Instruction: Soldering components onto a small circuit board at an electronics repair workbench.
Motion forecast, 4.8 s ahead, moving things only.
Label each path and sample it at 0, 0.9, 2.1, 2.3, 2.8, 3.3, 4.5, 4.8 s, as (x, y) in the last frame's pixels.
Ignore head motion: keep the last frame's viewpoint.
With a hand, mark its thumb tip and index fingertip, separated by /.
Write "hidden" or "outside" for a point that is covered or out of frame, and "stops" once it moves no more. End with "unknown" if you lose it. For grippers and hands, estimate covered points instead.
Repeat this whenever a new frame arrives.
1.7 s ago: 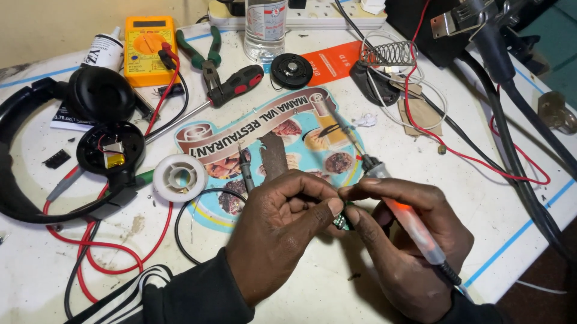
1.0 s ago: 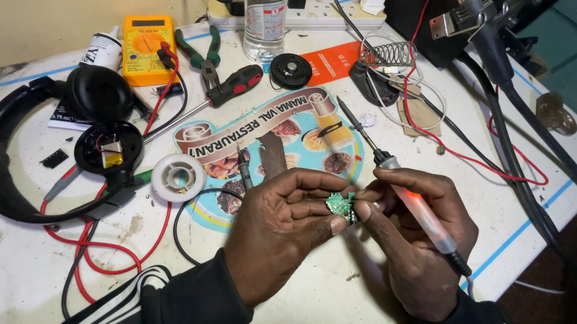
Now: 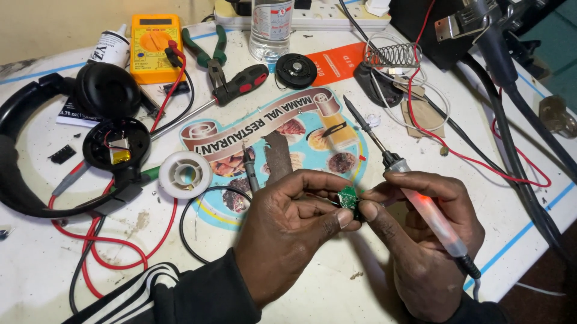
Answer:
soldering iron with translucent handle: (411, 193) (401, 200) (362, 127) (354, 131) (339, 126) (338, 128) (329, 140) (327, 140)
small green circuit board: (349, 200) (346, 199) (323, 169) (326, 168) (316, 169) (310, 172) (302, 165) (303, 166)
left hand: (352, 215)/(350, 189) (349, 211)/(351, 191) (304, 151)/(322, 149) (325, 179)/(319, 171) (313, 173)/(312, 155) (295, 158)/(299, 159) (307, 168)/(301, 154) (303, 169)/(303, 153)
right hand: (363, 210)/(398, 180) (350, 207)/(374, 185) (334, 157)/(341, 122) (331, 154)/(329, 128) (320, 152)/(315, 127) (316, 159)/(311, 129) (311, 156)/(303, 137) (313, 150)/(302, 137)

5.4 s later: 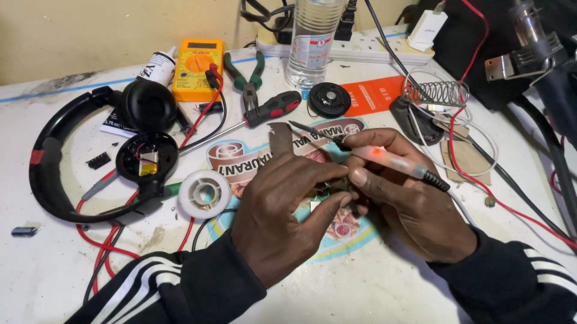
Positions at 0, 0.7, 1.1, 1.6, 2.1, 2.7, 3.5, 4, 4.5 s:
soldering iron with translucent handle: (370, 153) (371, 156) (371, 156) (370, 163) (367, 166) stops
small green circuit board: (325, 192) (339, 186) (335, 188) (329, 195) (326, 193) (331, 191) stops
left hand: (352, 193)/(347, 168) (347, 185)/(346, 176) (344, 187)/(346, 179) (334, 196)/(337, 191) (329, 195)/(336, 185) (333, 187)/(336, 187) (329, 192)/(348, 194) (335, 192)/(339, 188) (324, 194)/(335, 189)
right hand: (353, 175)/(351, 145) (356, 185)/(349, 149) (355, 185)/(349, 150) (345, 189)/(345, 163) (345, 186)/(344, 167) stops

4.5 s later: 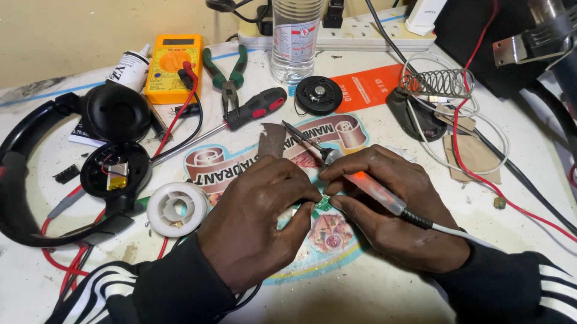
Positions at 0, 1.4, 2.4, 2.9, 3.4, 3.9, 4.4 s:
soldering iron with translucent handle: (355, 176) (355, 175) (354, 173) (383, 154) (386, 151) (385, 152) (389, 170)
small green circuit board: (317, 203) (315, 204) (314, 202) (329, 194) (333, 201) (337, 203) (332, 207)
left hand: (308, 205)/(321, 199) (315, 203)/(319, 200) (313, 201)/(313, 192) (335, 209)/(339, 177) (344, 228)/(339, 181) (348, 231)/(337, 185) (350, 235)/(338, 171)
right hand: (331, 196)/(326, 176) (332, 199)/(327, 175) (333, 194)/(326, 173) (350, 184)/(353, 149) (355, 191)/(361, 148) (349, 207)/(362, 150) (347, 200)/(365, 165)

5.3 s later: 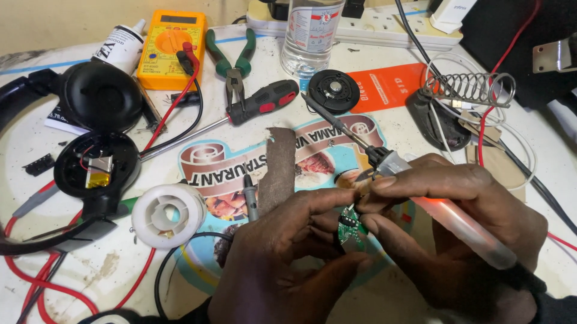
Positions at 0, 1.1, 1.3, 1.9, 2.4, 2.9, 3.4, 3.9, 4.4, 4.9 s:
left hand: (367, 259)/(361, 191) (372, 264)/(365, 192) (372, 263)/(365, 193) (376, 267)/(363, 193) stops

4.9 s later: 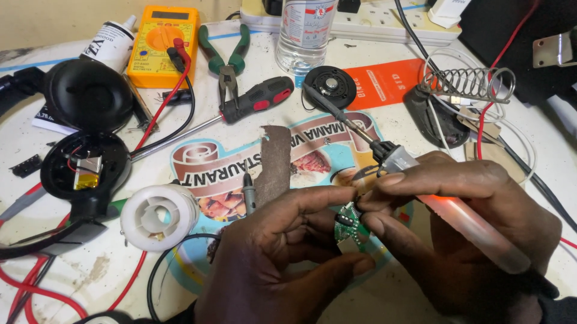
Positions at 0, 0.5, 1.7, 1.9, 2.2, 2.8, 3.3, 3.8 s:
soldering iron with translucent handle: (427, 193) (436, 173) (427, 171) (416, 172) (405, 175) (385, 183) (380, 186) (375, 197)
small green circuit board: (350, 227) (354, 220) (349, 218) (346, 219) (339, 224) (329, 230) (328, 232) (320, 233)
left hand: (374, 270)/(362, 195) (374, 267)/(368, 196) (360, 257)/(356, 182) (356, 256)/(350, 191) (354, 255)/(343, 197) (336, 268)/(331, 212) (329, 263)/(328, 218) (336, 260)/(330, 217)
right hand: (365, 213)/(395, 184) (377, 220)/(407, 163) (371, 220)/(396, 162) (365, 218)/(385, 163) (359, 213)/(380, 165) (344, 219)/(355, 178) (349, 218)/(348, 185) (338, 219)/(341, 192)

